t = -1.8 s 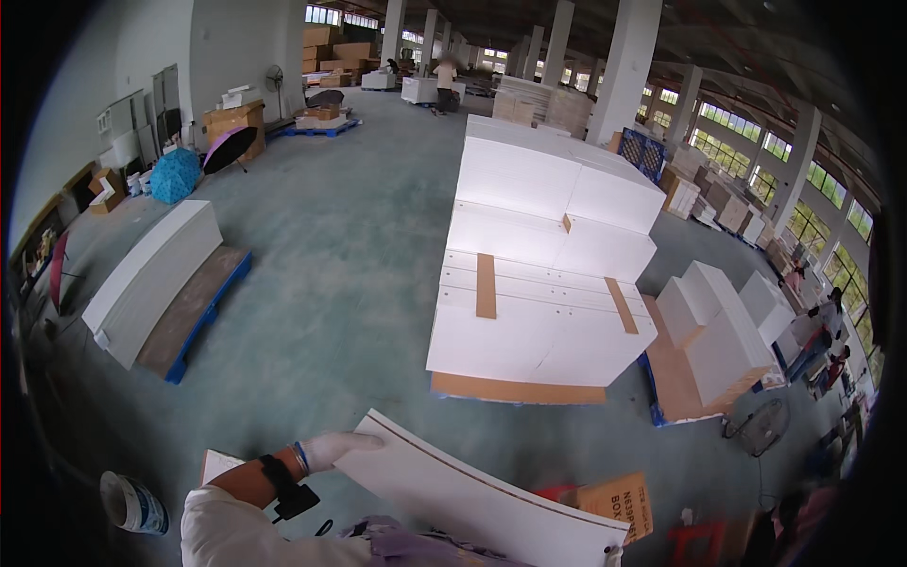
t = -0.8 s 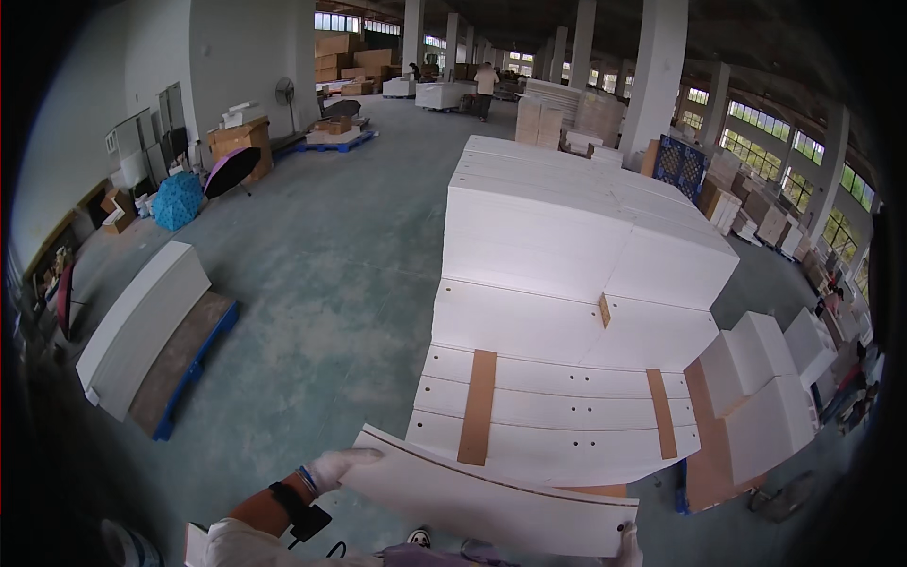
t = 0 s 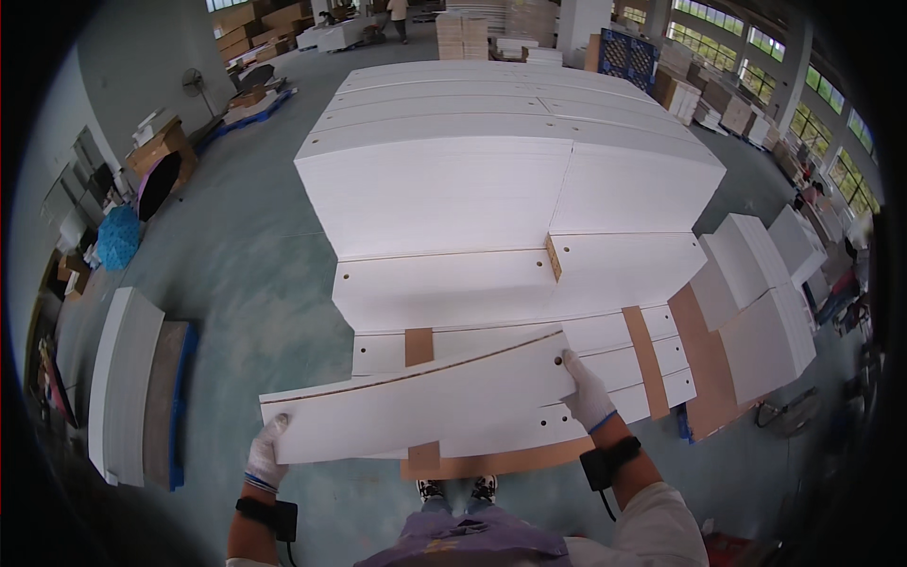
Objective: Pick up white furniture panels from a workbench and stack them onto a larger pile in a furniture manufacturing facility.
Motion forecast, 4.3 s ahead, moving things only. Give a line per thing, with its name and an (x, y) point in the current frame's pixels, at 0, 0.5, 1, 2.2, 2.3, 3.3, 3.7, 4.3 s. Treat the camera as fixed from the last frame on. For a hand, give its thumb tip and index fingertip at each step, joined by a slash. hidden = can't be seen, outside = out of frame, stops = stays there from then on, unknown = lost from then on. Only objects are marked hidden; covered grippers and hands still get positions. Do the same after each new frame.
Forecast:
bundle of white grooved panels with large holes: (422, 404) (420, 306) (424, 289) (438, 262) stops
left hand: (279, 417)/(289, 411) (297, 306)/(312, 307) (307, 279)/(320, 280) (343, 269)/(366, 280) (343, 266)/(366, 277) (320, 257)/(332, 267) (301, 253)/(325, 274) (331, 261)/(341, 276)
right hand: (570, 355)/(553, 355) (550, 286)/(543, 288) (552, 276)/(547, 281) (504, 276)/(503, 282) (498, 279)/(504, 279) (514, 252)/(510, 272) (521, 294)/(530, 258) (535, 255)/(529, 267)

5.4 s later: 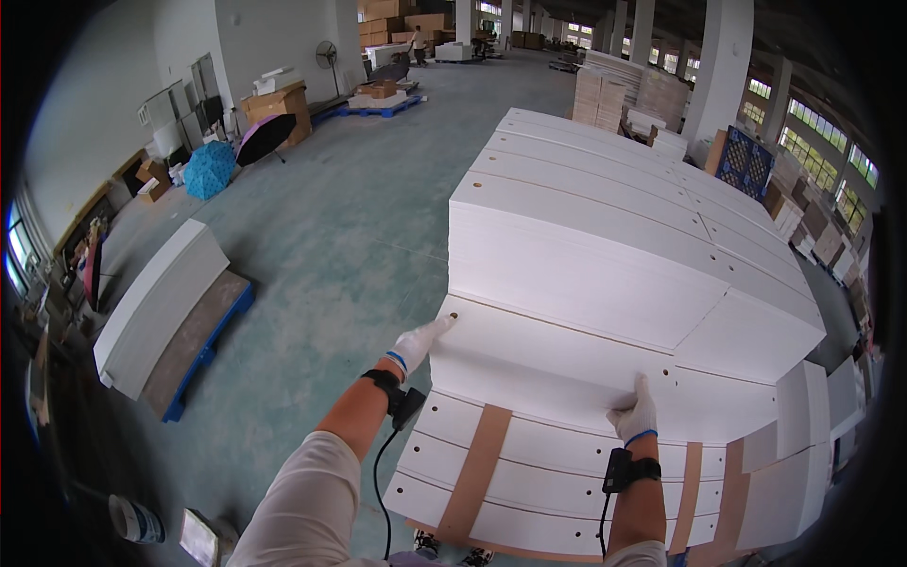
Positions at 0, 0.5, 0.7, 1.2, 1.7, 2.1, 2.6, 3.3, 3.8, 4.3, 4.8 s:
bundle of white grooved panels with large holes: (560, 349) (560, 349) (560, 348) (556, 348) (557, 348) (549, 350) (545, 338) (542, 329) (541, 329) (556, 333) (554, 337)
left hand: (446, 320)/(446, 328) (443, 319)/(447, 325) (445, 319)/(447, 327) (423, 341)/(430, 311) (400, 326)/(428, 345) (420, 306)/(439, 323) (420, 302)/(429, 319) (427, 296)/(400, 311) (417, 297)/(391, 301) (425, 299)/(408, 311) (416, 298)/(414, 310)
right hand: (643, 375)/(628, 381) (641, 377)/(629, 381) (642, 376)/(629, 382) (640, 376)/(629, 383) (639, 375)/(627, 381) (606, 402)/(626, 378) (618, 364)/(606, 377) (614, 365)/(607, 406) (624, 377)/(609, 394) (660, 380)/(656, 380) (662, 383)/(656, 380)

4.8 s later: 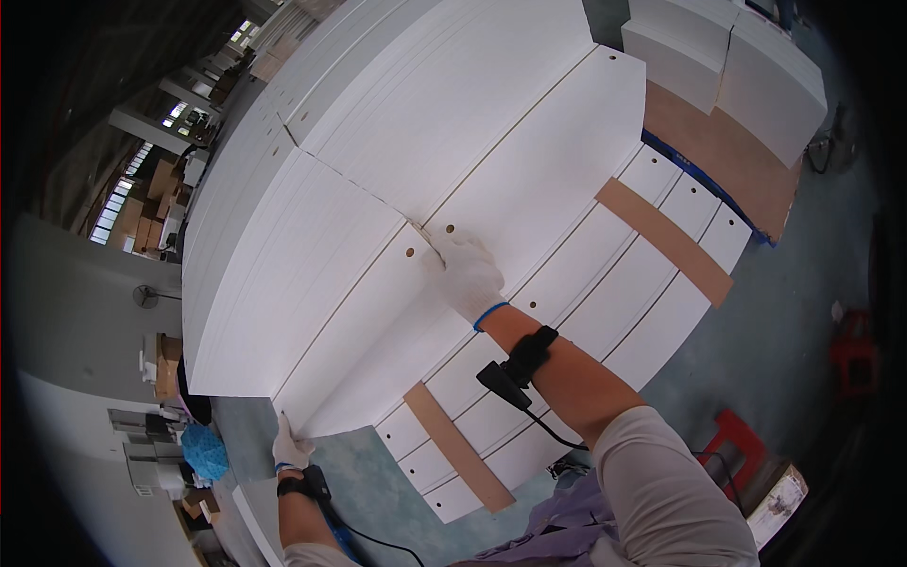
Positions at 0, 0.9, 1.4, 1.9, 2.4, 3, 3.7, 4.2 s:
left hand: (281, 414)/(296, 415) (282, 417)/(297, 416) (276, 414)/(289, 417) (365, 457)/(379, 459) (409, 465)/(418, 472) (581, 451)/(574, 451) (749, 234)/(739, 249) (773, 182)/(771, 194)
right hand: (433, 253)/(438, 248) (435, 250)/(438, 237) (492, 233)/(493, 221) (760, 521)/(763, 517) outside (734, 565)/outside (796, 493)/(792, 504) (848, 379)/(844, 387)

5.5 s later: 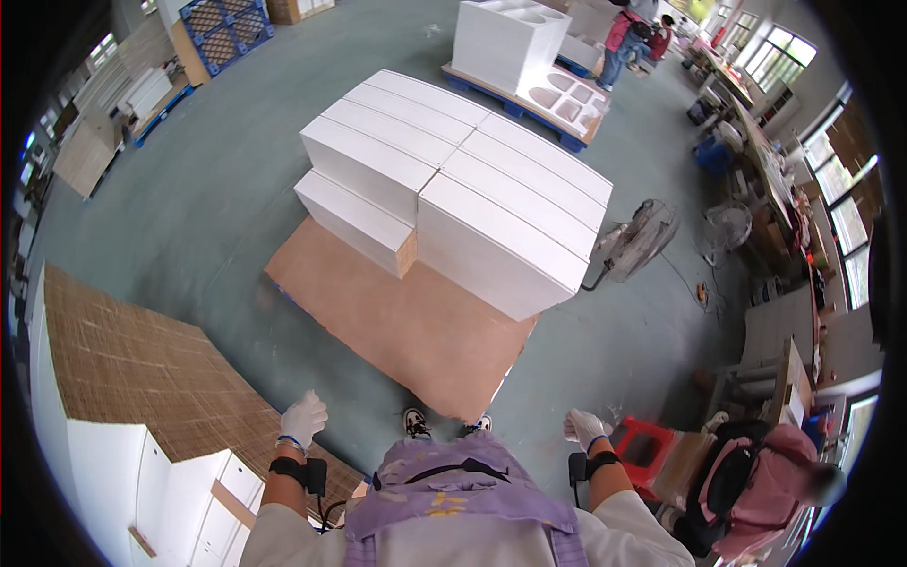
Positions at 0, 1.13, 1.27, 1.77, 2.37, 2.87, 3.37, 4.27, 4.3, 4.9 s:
left hand: (316, 401)/(317, 409) (284, 287)/(283, 296) (279, 289)/(281, 297) (252, 241)/(253, 251) (245, 222)/(242, 232) (248, 187)/(243, 196) (275, 164)/(271, 168) (314, 183)/(312, 191) (313, 182)/(312, 191) (310, 172)/(314, 182)
right hand: (569, 415)/(574, 420) (514, 413)/(513, 419) (508, 403)/(505, 409) (472, 399)/(468, 403) (387, 332)/(381, 338) (375, 356)/(375, 364) (317, 280)/(320, 289) (416, 260)/(414, 272) (416, 259)/(413, 271) (400, 274)/(394, 278)

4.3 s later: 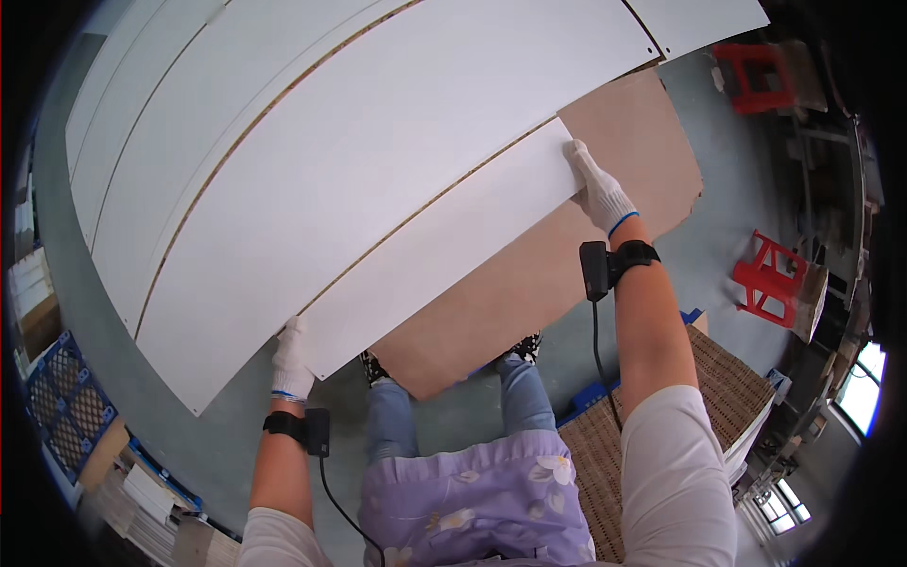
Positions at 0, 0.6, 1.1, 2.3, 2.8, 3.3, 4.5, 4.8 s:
bundle of white grooved panels with small holes: (444, 248) (440, 270) (432, 273) (715, 473) (812, 363) (850, 294) (871, 236) hidden
left hand: (292, 318)/(305, 318) (266, 324)/(286, 312) (263, 331)/(288, 322) (761, 331)/(707, 349) (837, 187)/(811, 221) (851, 154)/(840, 176) unknown
right hand: (577, 144)/(563, 159) (597, 189)/(566, 198) (570, 156)/(557, 181) (786, 427)/(749, 422) (823, 375)/(803, 371) (836, 361)/(829, 352) (862, 289)/(859, 282) (873, 270)/(870, 264)

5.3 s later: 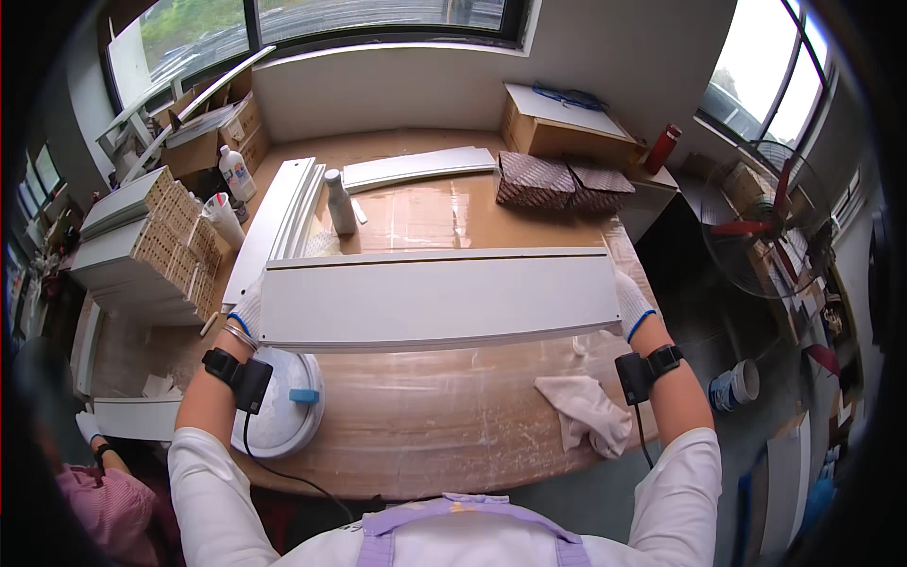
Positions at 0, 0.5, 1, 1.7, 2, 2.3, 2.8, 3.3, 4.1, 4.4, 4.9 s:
bundle of white grooved panels with small holes: (439, 298) (443, 272) (436, 259) (436, 259) (436, 259) hidden hidden hidden hidden hidden hidden
left hand: (293, 281)/(306, 278) (328, 254)/(342, 259) (296, 226)/(313, 243) (458, 409)/(434, 403) (414, 511)/(403, 502) outside unknown
right hand: (584, 281)/(571, 278) (557, 253)/(541, 258) (579, 221)/(585, 236) (401, 342)/(378, 332) (306, 483)/(262, 458) outside outside unknown

